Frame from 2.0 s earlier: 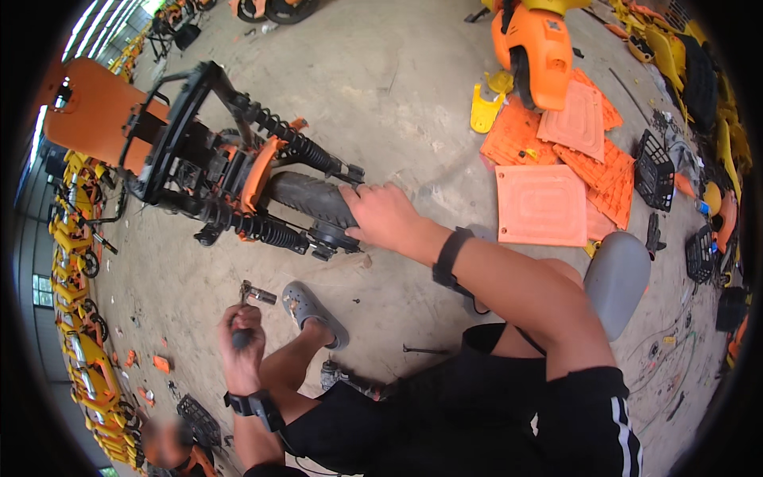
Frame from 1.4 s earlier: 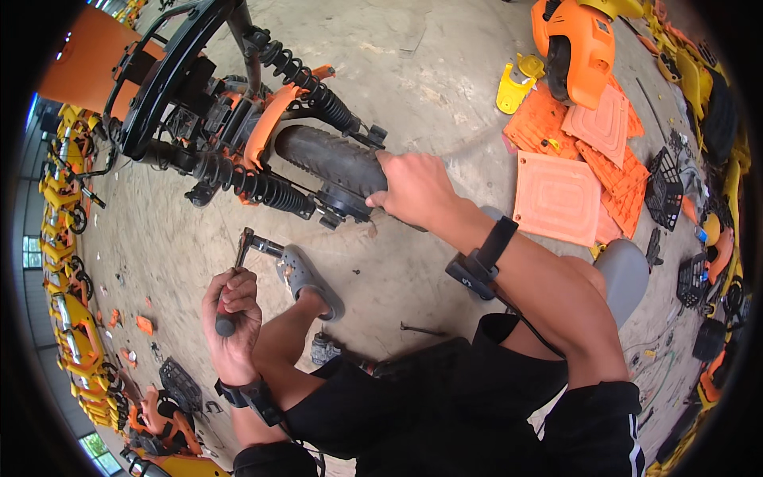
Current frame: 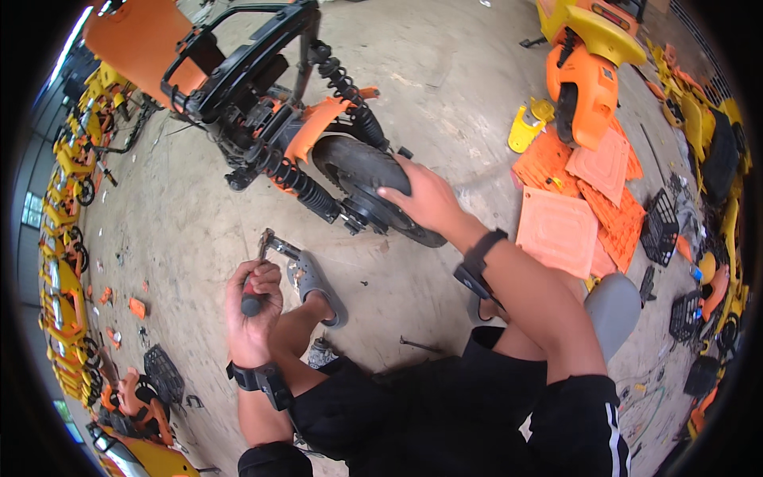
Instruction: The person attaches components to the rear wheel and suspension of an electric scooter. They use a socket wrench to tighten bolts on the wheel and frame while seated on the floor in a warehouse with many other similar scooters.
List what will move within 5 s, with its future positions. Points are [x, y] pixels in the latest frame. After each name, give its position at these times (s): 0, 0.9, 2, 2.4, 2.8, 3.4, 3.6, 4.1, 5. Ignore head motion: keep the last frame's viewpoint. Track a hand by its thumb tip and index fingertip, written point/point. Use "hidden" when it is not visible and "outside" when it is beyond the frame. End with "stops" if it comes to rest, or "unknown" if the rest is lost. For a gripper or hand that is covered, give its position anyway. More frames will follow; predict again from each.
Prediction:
ratchet socket wrench with red and black handle: [259, 262] [294, 262] [396, 286] [364, 273] [368, 267] [357, 268] [353, 268] [356, 270] [366, 264]
left hand: [254, 261]/[255, 270] [306, 256]/[308, 261] [286, 221]/[296, 210] [222, 222]/[231, 215] [214, 232]/[223, 224] [224, 236]/[233, 229] stops
right hand: [388, 192]/[400, 157] [398, 184]/[409, 152] [387, 287]/[391, 284] [366, 283]/[370, 279] [373, 277]/[376, 269] [362, 276]/[365, 276] [362, 277]/[365, 280] [359, 276]/[361, 276] [373, 269]/[377, 270]

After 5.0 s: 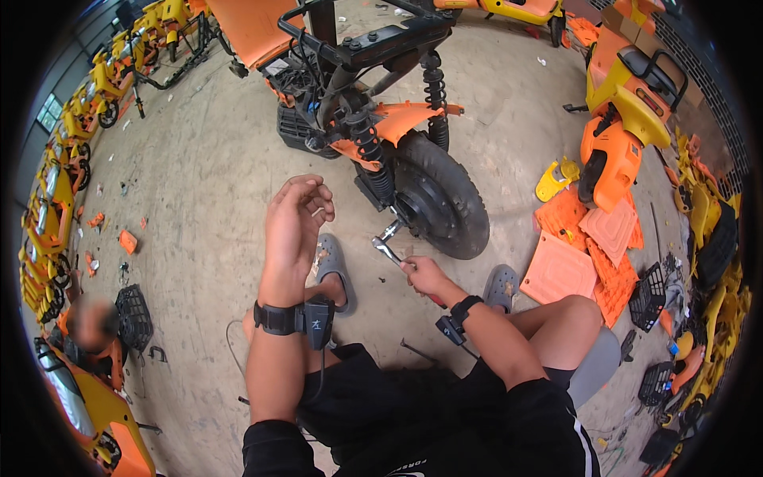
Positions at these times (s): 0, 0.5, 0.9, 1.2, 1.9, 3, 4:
ratchet socket wrench with red and black handle: [395, 259] [398, 271] [402, 272] [404, 272] [401, 273] [380, 272] [379, 272]
left hand: [307, 182]/[319, 181] [379, 54]/[359, 36] [400, 60]/[378, 39] [400, 44]/[396, 21] [392, 49]/[381, 33] [371, 48]/[346, 23] [373, 47]/[342, 25]
right hand: [401, 264]/[402, 267] [402, 295]/[414, 300] [411, 293]/[419, 295] [415, 293]/[422, 293] [412, 296]/[420, 299] [394, 302]/[398, 305] [396, 295]/[399, 298]

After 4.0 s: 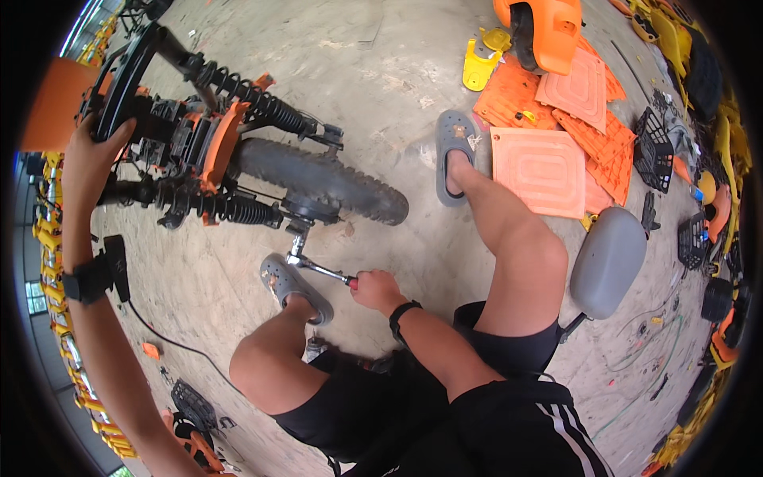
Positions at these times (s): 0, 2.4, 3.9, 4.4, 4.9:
ratchet socket wrench with red and black handle: [328, 273] [324, 284] [344, 268] [348, 267] [334, 271]
left hand: [129, 121]/[104, 122] [135, 142]/[112, 144] [143, 94]/[110, 114] [153, 95]/[120, 121] [147, 101]/[116, 117]
right hand: [356, 287]/[363, 286] [356, 290]/[363, 293] [370, 282]/[379, 282] [375, 281]/[383, 281] [360, 285]/[368, 284]

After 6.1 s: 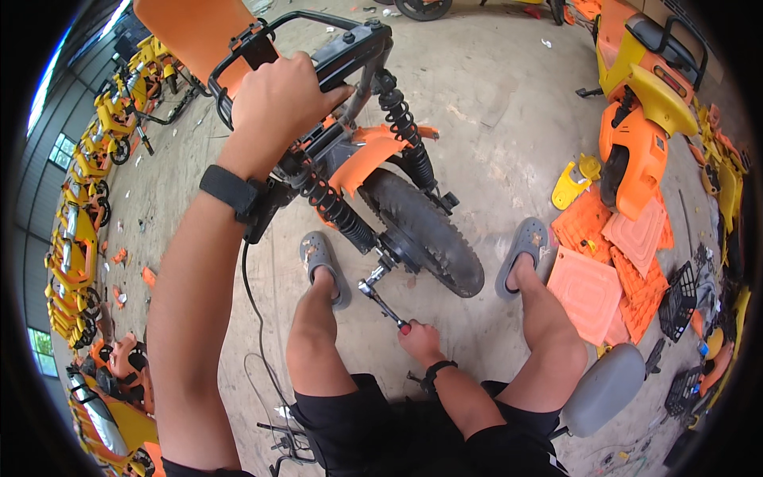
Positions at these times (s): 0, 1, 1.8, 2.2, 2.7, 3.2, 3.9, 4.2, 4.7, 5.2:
ratchet socket wrench with red and black handle: [387, 310] [391, 333] [557, 288] [499, 266] [495, 270] [479, 233] [467, 211] [457, 211] [456, 213] [482, 220]
left hand: [346, 92]/[297, 87] [358, 96]/[323, 81] [352, 103]/[307, 96] [343, 99]/[293, 92] [343, 96]/[294, 79] [302, 97]/[261, 74] [249, 94]/[230, 79] [235, 89]/[215, 76] [214, 93]/[208, 77] [327, 92]/[282, 75]
right hand: [404, 331]/[410, 331] [408, 366]/[417, 362] [543, 322]/[544, 312] [507, 294]/[506, 286] [501, 296]/[502, 287] [484, 263]/[478, 247] [484, 229]/[478, 224] [472, 229]/[473, 229] [474, 235]/[474, 235] [487, 245]/[492, 247]

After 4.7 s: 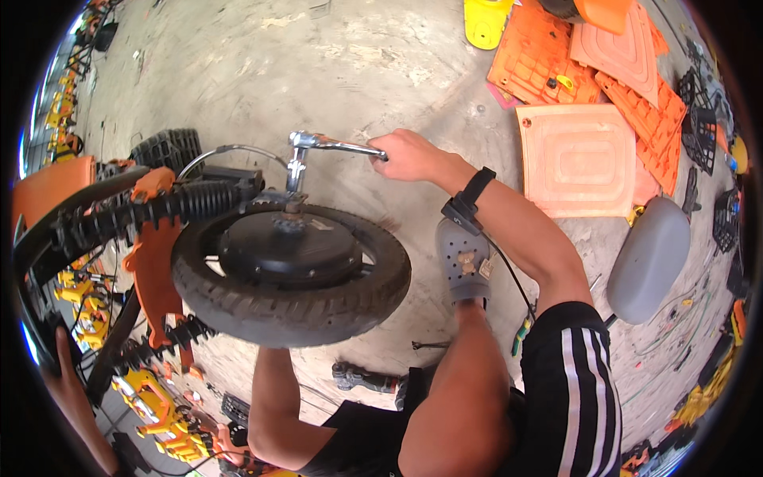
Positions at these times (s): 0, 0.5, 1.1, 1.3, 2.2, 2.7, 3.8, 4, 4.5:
ratchet socket wrench with red and black handle: [341, 147] [397, 120] [399, 122] [385, 122] [398, 196] [404, 210] [284, 189] stops
left hand: [60, 342]/[50, 328] [58, 329]/[48, 335] [69, 328]/[59, 332] [57, 316]/[45, 309] unknown
right hand: [379, 164]/[380, 162] [415, 152]/[425, 147] [420, 155]/[429, 155] [410, 156]/[419, 156] [410, 209]/[418, 201] [419, 227]/[414, 201] unknown

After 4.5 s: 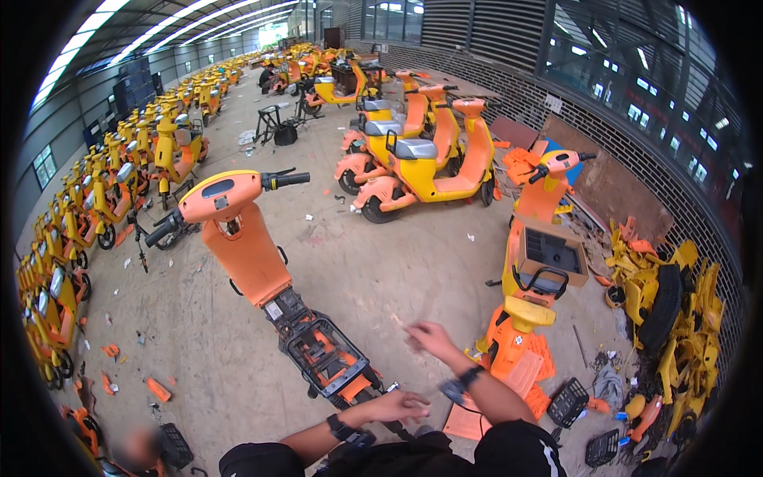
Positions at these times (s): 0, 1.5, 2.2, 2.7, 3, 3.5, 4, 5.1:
left hand: [428, 407]/[428, 408] [542, 402]/[541, 398] [517, 431]/[510, 430] [525, 442]/[516, 446] [526, 441]/[518, 445] [542, 424]/[535, 429] [504, 417]/[499, 416] [355, 378]/[346, 368]
right hand: [409, 330]/[406, 335] [664, 223]/[654, 224] [508, 459]/[503, 461] outside outside/[496, 476] outside outside [426, 416]/[423, 419]

